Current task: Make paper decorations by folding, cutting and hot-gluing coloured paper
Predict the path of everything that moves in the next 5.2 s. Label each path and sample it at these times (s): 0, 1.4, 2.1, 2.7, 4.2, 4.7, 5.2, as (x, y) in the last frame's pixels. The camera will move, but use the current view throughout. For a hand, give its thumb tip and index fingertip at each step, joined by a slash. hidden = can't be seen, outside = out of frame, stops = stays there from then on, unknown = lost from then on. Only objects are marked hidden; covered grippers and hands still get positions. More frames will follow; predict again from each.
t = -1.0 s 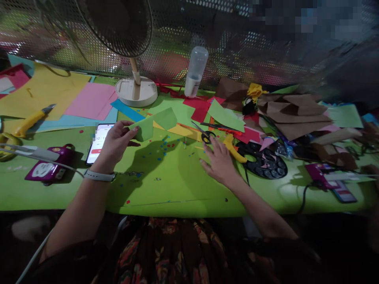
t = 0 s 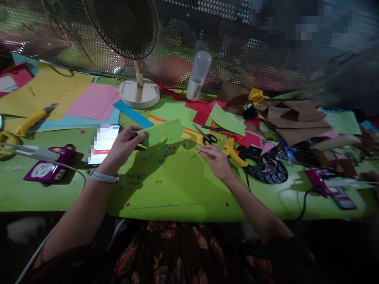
light green paper strip: (162, 133) (176, 157) (185, 155) (185, 155) (186, 155) (180, 153) (157, 118)
yellow hot glue gun: (232, 151) (199, 164) (191, 165) (191, 165) (191, 165) (198, 168) (241, 166)
left hand: (148, 135)/(142, 132) (166, 160)/(166, 149) (171, 162)/(165, 161) (171, 162)/(161, 162) (170, 163)/(165, 162) (167, 157)/(163, 156) (144, 132)/(135, 136)
right hand: (201, 152)/(197, 151) (188, 171)/(189, 170) (180, 172)/(185, 173) (181, 172)/(186, 173) (181, 172)/(189, 176) (194, 172)/(202, 176) (237, 171)/(246, 159)

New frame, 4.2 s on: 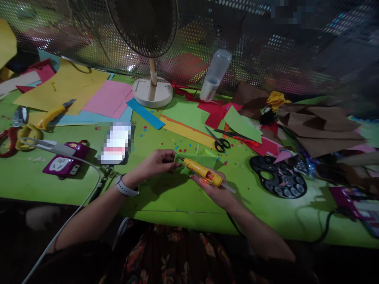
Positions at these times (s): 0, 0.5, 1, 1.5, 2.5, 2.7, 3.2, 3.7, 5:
light green paper strip: (198, 159) (192, 157) (171, 119) (175, 126) (177, 136) (187, 148) (188, 153) (190, 152) (190, 160)
yellow hot glue gun: (203, 171) (211, 176) (254, 175) (254, 179) stops
small blue paper dot: hidden hidden hidden hidden (201, 143) hidden hidden hidden (178, 151)
left hand: (181, 166)/(175, 165) (179, 161)/(174, 159) (157, 133)/(147, 136) (160, 137)/(152, 139) (167, 141)/(158, 142) (177, 151)/(167, 151) (182, 157)/(171, 158) (180, 157)/(174, 158) (181, 156)/(181, 158)
right hand: (192, 178)/(199, 182) (206, 179)/(213, 184) (250, 180)/(261, 167) (196, 157)/(196, 148) (212, 144)/(202, 141) (205, 146)/(193, 138) (181, 157)/(172, 144) (175, 164)/(172, 145) (185, 152)/(182, 146)

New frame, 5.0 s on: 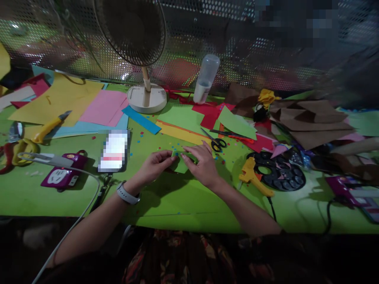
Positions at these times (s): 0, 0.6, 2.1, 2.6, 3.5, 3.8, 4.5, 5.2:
left hand: (178, 159)/(179, 161) (179, 159)/(179, 161) (178, 159)/(178, 163) (178, 159)/(178, 161) (178, 161)/(183, 161) (178, 162)/(183, 162) (176, 158)/(175, 160) (175, 158)/(170, 159)
right hand: (182, 155)/(179, 149) (180, 156)/(179, 150) (179, 157)/(177, 154) (182, 154)/(180, 154) (180, 155)/(177, 156) (181, 156)/(177, 156) (184, 159)/(180, 155) (202, 156)/(197, 146)

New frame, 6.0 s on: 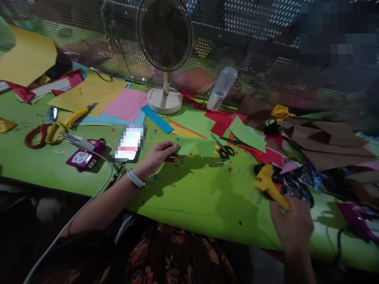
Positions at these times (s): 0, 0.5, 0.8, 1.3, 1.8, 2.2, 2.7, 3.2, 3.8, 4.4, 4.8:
light green paper strip: (196, 148) (195, 147) (196, 147) (199, 151) (200, 151) (200, 152) (201, 152) (200, 151) (196, 144) (186, 127) (185, 128)
yellow hot glue gun: (268, 185) (255, 170) (215, 165) (206, 167) (205, 165) (205, 166) (204, 166) (204, 166) (206, 167) (268, 189) (265, 191)
small blue paper dot: hidden (178, 140) (180, 141) (183, 144) (183, 144) (184, 146) (184, 145) (184, 145) (178, 140) (165, 127) (165, 128)
thin wooden stick: (176, 156) (177, 156) (178, 158) (181, 160) (182, 161) (181, 161) (181, 161) (181, 161) (176, 157) (167, 147) (167, 147)
left hand: (181, 147)/(175, 148) (181, 147)/(176, 149) (183, 149)/(177, 153) (185, 152)/(182, 156) (185, 153)/(183, 156) (186, 153)/(183, 156) (186, 153)/(183, 157) (186, 153)/(184, 156) (180, 148)/(176, 151) (169, 136)/(165, 136) (169, 136)/(165, 137)
right hand: (276, 200)/(278, 196) (227, 176)/(224, 170) (201, 174)/(201, 169) (195, 174)/(199, 174) (195, 173)/(199, 174) (194, 174)/(198, 174) (195, 173)/(199, 175) (195, 174)/(201, 176) (202, 174)/(208, 176) (268, 197)/(276, 190) (193, 182)/(197, 163)

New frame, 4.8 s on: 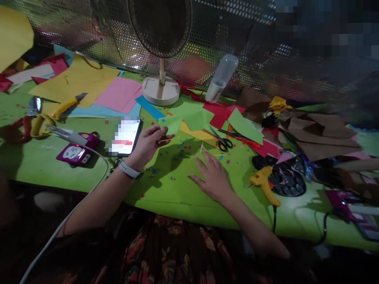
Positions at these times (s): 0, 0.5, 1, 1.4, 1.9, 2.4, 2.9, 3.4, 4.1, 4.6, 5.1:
light green paper strip: (184, 120) (185, 125) (186, 127) (185, 127) (187, 132) (188, 134) (186, 132) stops
small blue paper dot: (163, 120) (167, 122) (167, 123) (167, 123) (169, 126) (172, 128) (169, 125) stops
thin wooden stick: (166, 140) (169, 142) (170, 143) (169, 142) (171, 145) (173, 146) (171, 144) stops
left hand: (167, 129)/(164, 130) (170, 131)/(166, 133) (172, 132)/(168, 134) stops
right hand: (192, 175)/(196, 156) (169, 178)/(174, 162) (196, 151)/(186, 146) (183, 162)/(181, 152) (176, 167)/(177, 155) (195, 152)/(188, 148) (182, 159)/(178, 157) (182, 156)/(177, 157) (182, 155)/(176, 156) (180, 156)/(176, 155) (182, 153)/(178, 155)

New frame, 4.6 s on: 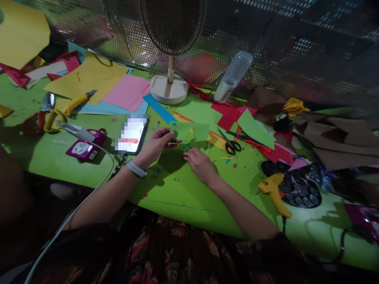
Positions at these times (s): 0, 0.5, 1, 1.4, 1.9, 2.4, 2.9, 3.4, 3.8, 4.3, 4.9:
light green paper strip: (191, 132) (192, 132) (198, 143) (200, 149) (201, 151) stops
small blue paper dot: (174, 124) (175, 125) (184, 134) (191, 141) (193, 143) (191, 142) (192, 140) (193, 141) stops
left hand: (178, 133)/(174, 135) (179, 133)/(175, 136) (186, 142)/(181, 143) (191, 149)/(188, 151) (194, 151)/(190, 152) (192, 149)/(188, 151) (193, 148)/(189, 149) (194, 147)/(190, 150) (194, 150)/(188, 155) stops
right hand: (185, 156)/(181, 156) (187, 154)/(183, 155) (196, 146)/(195, 148) (197, 145)/(195, 147) (194, 148)/(191, 146) (199, 146)/(196, 146) (198, 146)/(196, 147) (203, 143)/(200, 142) (203, 143)/(200, 143) (203, 143)/(199, 144) (200, 148)/(198, 143)

